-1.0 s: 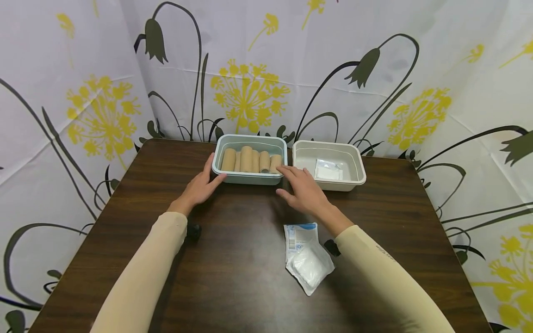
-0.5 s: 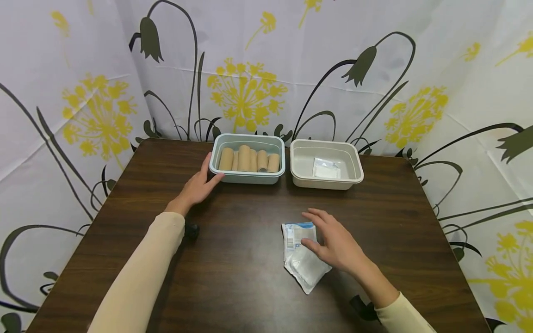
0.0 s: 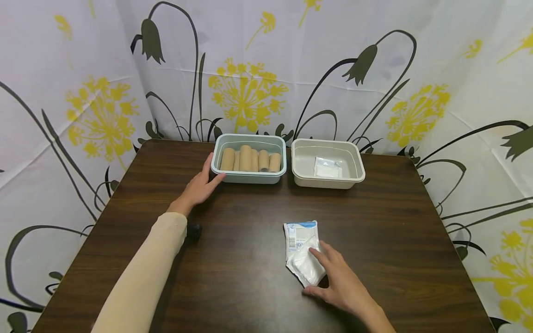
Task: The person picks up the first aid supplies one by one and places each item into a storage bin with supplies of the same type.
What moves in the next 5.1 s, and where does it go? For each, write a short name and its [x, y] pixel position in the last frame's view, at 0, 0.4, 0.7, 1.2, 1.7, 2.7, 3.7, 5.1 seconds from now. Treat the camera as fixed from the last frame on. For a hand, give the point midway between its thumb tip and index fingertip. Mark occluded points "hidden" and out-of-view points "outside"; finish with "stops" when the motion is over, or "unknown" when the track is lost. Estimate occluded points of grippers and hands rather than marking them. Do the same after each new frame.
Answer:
white gauze packet: [309, 266] [309, 266] [310, 265] [312, 259] [307, 239] [324, 167] [316, 170] [313, 169]
right hand: [296, 267] [296, 268] [298, 268] [301, 264] [298, 245] [313, 172] [307, 168] [287, 245]

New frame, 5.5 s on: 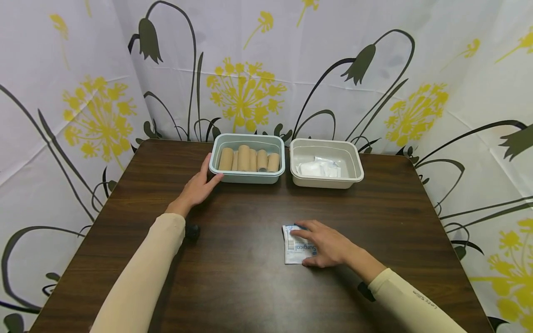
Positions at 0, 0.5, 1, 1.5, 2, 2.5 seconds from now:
blue and white surgical dressing packet: [300, 244] [298, 249] [299, 237] [316, 196] [329, 172] [331, 161]
right hand: [285, 246] [283, 249] [284, 239] [301, 200] [315, 171] [320, 162]

